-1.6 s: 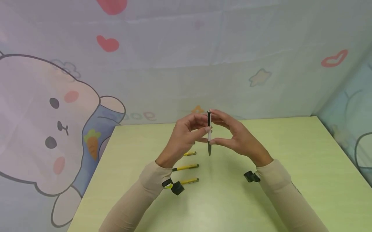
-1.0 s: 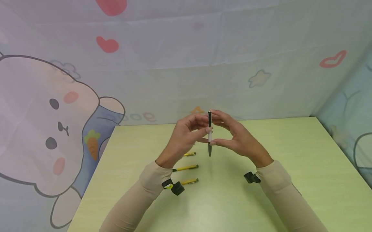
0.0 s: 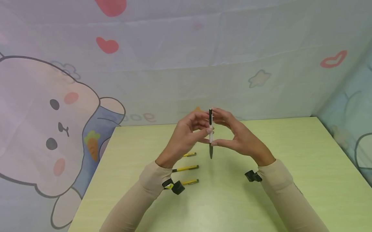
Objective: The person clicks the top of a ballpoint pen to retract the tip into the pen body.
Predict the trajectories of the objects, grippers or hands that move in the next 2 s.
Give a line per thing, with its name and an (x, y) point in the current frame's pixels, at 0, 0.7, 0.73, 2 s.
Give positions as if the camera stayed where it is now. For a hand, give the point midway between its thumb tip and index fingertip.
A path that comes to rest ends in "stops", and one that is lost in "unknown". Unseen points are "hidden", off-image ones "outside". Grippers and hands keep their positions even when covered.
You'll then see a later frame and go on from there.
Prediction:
white pen with black grip: (211, 133) (209, 134) (208, 134) (189, 131)
left hand: (208, 125) (207, 125) (206, 125) (188, 122)
right hand: (210, 127) (214, 126) (214, 126) (228, 142)

